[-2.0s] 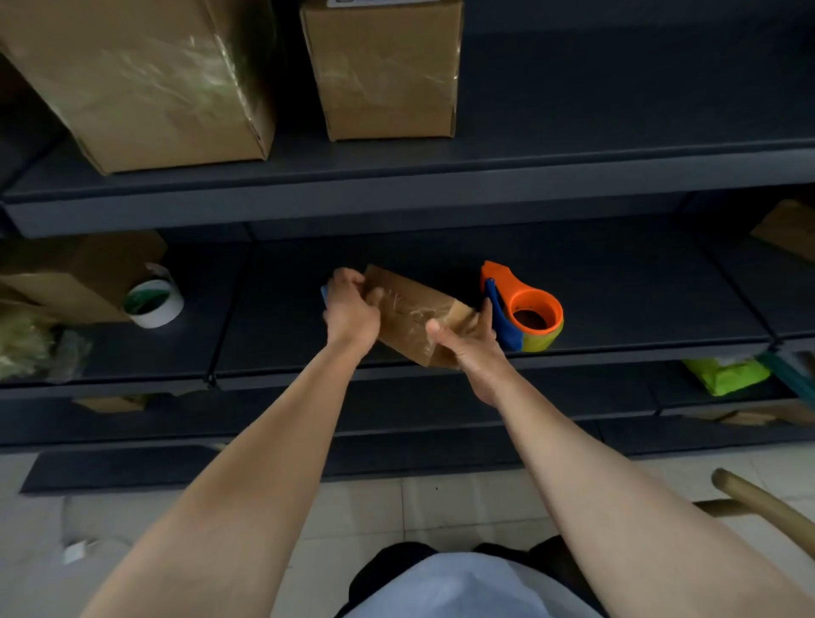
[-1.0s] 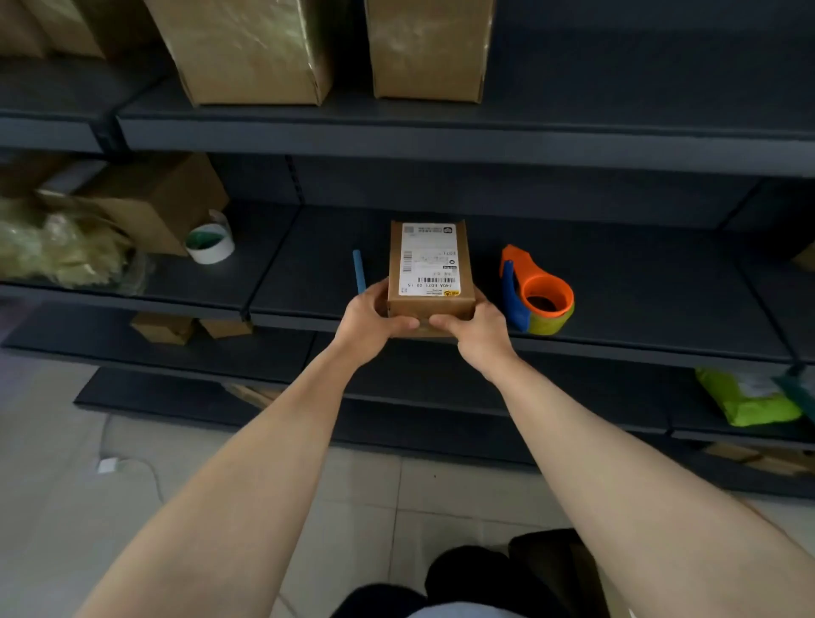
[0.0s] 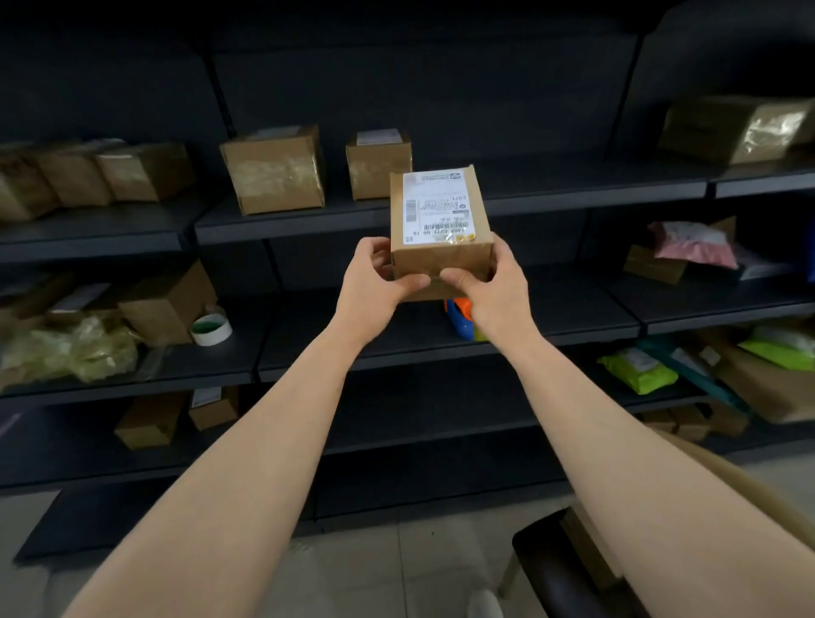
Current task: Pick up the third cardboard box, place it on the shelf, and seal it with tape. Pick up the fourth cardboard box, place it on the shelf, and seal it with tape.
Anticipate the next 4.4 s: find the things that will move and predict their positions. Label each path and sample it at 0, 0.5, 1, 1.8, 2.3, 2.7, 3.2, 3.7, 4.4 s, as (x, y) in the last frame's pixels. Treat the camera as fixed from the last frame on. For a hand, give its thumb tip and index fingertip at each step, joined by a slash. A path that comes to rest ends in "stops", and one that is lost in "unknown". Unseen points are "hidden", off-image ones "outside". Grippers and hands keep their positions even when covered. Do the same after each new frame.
small taped cardboard box with label: (439, 229) (477, 162) (470, 154) stops
flat cardboard box with label and torn flap: hidden hidden hidden hidden (620, 519) (620, 519) (620, 519) (625, 529) (648, 449)
left hand: (428, 279)/(396, 243) (469, 188)/(443, 168) (463, 167)/(448, 159) (485, 157)/(461, 136) (601, 312)/(591, 288) (652, 446)/(640, 418) (599, 510)/(586, 484) (602, 514)/(588, 507) (610, 440)/(595, 441)
right hand: (444, 268)/(473, 229) (483, 179)/(502, 157) (474, 161)/(486, 157) (497, 155)/(537, 141) (636, 325)/(694, 330) (680, 466)/(733, 486) (628, 534)/(662, 555) (627, 532)/(636, 553) (650, 458)/(667, 469)

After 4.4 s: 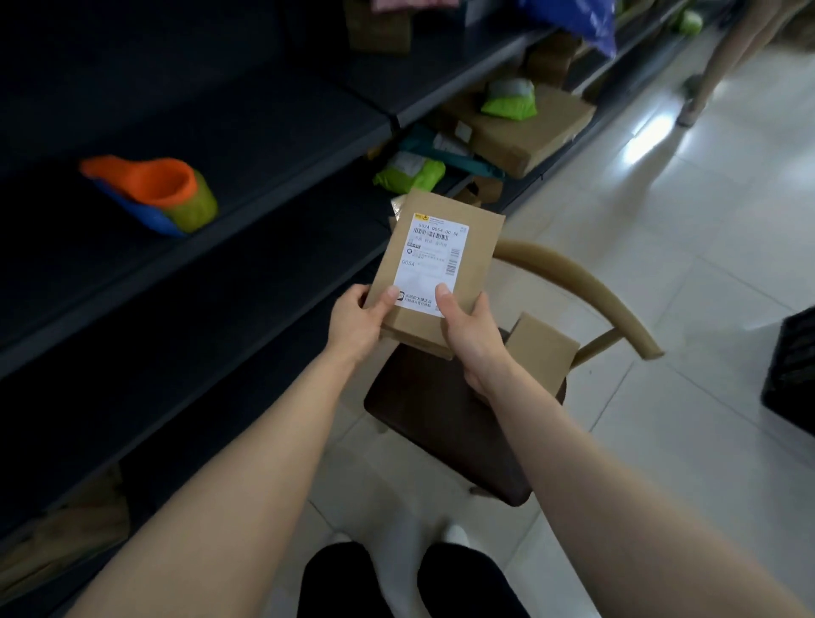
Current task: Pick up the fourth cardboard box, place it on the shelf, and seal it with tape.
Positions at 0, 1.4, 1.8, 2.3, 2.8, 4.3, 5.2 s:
flat cardboard box with label and torn flap: (434, 271) outside outside outside outside outside outside
left hand: (396, 284)/(384, 290) outside outside outside outside outside outside
right hand: (438, 284)/(457, 281) (43, 254)/(83, 222) (58, 183)/(13, 174) (4, 150)/(14, 178) outside/(21, 170) (23, 172)/(46, 168) (40, 165)/(68, 164)

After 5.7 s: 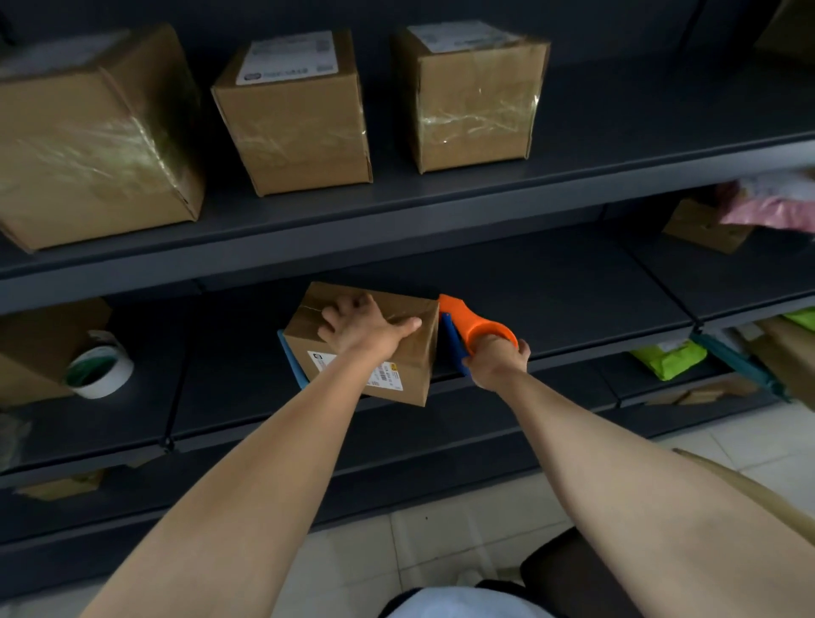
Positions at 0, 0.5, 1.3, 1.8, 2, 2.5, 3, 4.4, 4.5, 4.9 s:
orange and blue tape dispenser: (475, 333) (480, 306) (491, 321) (474, 313) (465, 311) (507, 325) (499, 340) (511, 370) (492, 369) (484, 364)
left hand: (415, 320)/(369, 306) (405, 304)/(392, 308) (351, 264)/(355, 274) (417, 285)/(419, 293) (404, 295)/(410, 295) (355, 260)/(368, 297) (376, 303)/(363, 311) (424, 310)/(385, 276) (427, 310)/(386, 275) (414, 317)/(380, 293)
right hand: (467, 360)/(482, 336) (515, 275)/(508, 308) (507, 277)/(519, 316) (499, 275)/(501, 311) (493, 275)/(494, 313) (525, 282)/(530, 314) (514, 297)/(514, 325) (518, 329)/(531, 361) (501, 329)/(511, 359) (493, 320)/(505, 346)

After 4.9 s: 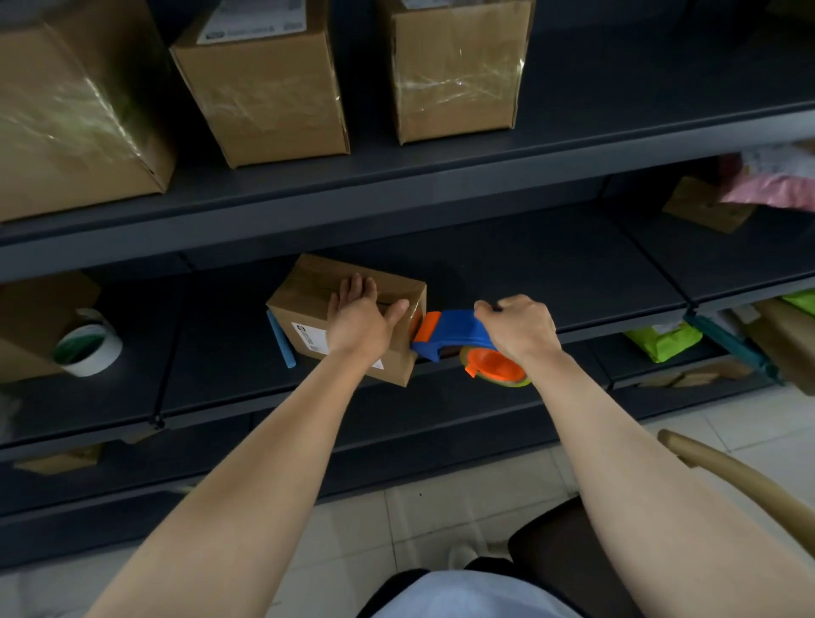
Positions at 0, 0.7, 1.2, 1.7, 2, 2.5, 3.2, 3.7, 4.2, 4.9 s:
flat cardboard box with label and torn flap: (349, 319) (348, 311) (350, 310) (355, 308) (375, 302) (392, 310) (361, 329) (358, 333) (358, 333) (364, 326)
orange and blue tape dispenser: (471, 344) (503, 364) (480, 368) (463, 349) (488, 332) (501, 330) (444, 309) (436, 297) (439, 300) (482, 326)
left hand: (401, 297)/(366, 272) (410, 300)/(365, 265) (412, 299)/(368, 263) (410, 315)/(379, 270) (371, 334)/(382, 292) (380, 325)/(362, 282) (307, 315)/(341, 293) (376, 269)/(382, 280) (373, 300)/(379, 293) (313, 264)/(310, 277)
right hand: (480, 300)/(492, 326) (520, 336)/(544, 375) (481, 331)/(500, 358) (473, 319)/(492, 343) (501, 297)/(510, 332) (514, 286)/(525, 326) (447, 264)/(469, 299) (449, 260)/(469, 300) (454, 263)/(470, 300) (484, 288)/(501, 323)

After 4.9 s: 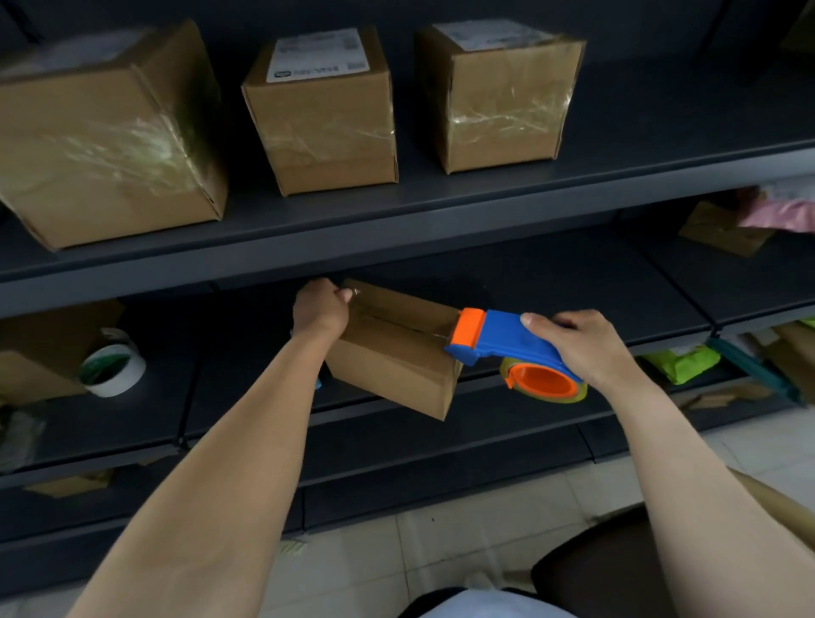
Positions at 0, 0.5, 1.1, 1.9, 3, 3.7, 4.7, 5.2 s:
flat cardboard box with label and torn flap: (393, 348) (395, 348) (394, 341) (395, 341) (398, 333) (424, 325) (411, 323) (404, 324)
orange and blue tape dispenser: (518, 350) (519, 352) (517, 368) (505, 400) (492, 406) (521, 339) (573, 374) (499, 365)
left hand: (344, 286)/(340, 299) (338, 295)/(347, 295) (403, 315)/(370, 289) (424, 312)/(398, 303) (452, 338)/(416, 299) (425, 272)/(418, 294) (414, 257)/(377, 237) (451, 301)/(409, 260)
right hand: (521, 313)/(537, 347) (520, 312)/(539, 346) (528, 330)/(545, 366) (508, 358)/(524, 389) (504, 367)/(520, 392) (516, 278)/(558, 298) (572, 318)/(608, 368) (508, 314)/(529, 344)

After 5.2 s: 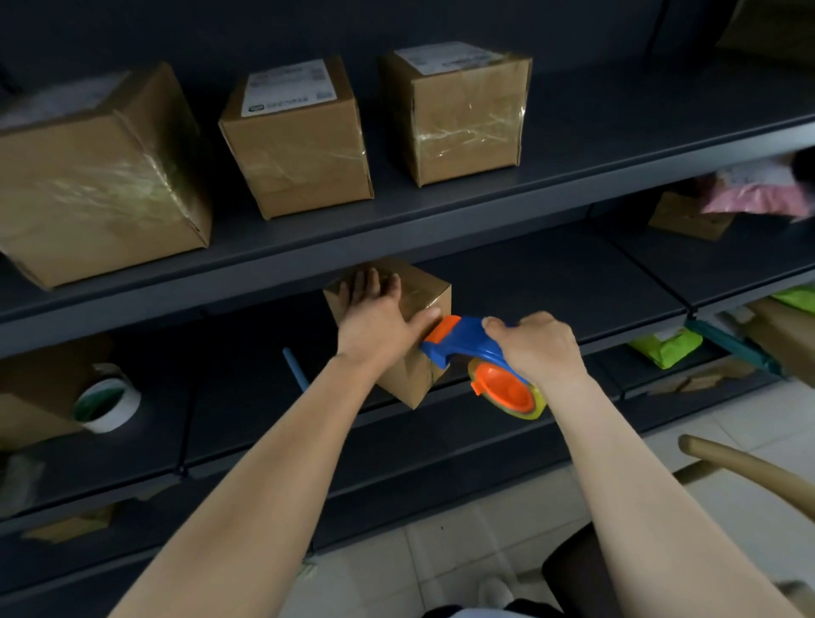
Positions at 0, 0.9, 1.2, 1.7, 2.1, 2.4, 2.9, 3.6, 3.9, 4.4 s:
flat cardboard box with label and torn flap: (392, 331) (417, 361) (418, 368) (418, 354) (426, 350) (409, 345) (396, 333) (397, 340) (407, 340) (405, 325)
orange and blue tape dispenser: (486, 363) (460, 348) (446, 339) (559, 362) (544, 384) (535, 384) (522, 386) (502, 399) (527, 374) (509, 321)
left hand: (435, 306)/(391, 271) (381, 303)/(373, 311) (382, 316)/(364, 310) (372, 300)/(358, 297) (393, 300)/(379, 300) (471, 338)/(421, 306) (454, 330)/(408, 293) (451, 339)/(407, 302) (443, 316)/(415, 302) (386, 283)/(380, 295)
right hand: (489, 313)/(513, 340) (461, 302)/(496, 324) (438, 292)/(466, 310) (543, 314)/(587, 345) (533, 339)/(558, 365) (529, 338)/(563, 362) (526, 360)/(539, 387) (493, 369)/(524, 389) (505, 340)/(545, 355) (479, 288)/(532, 291)

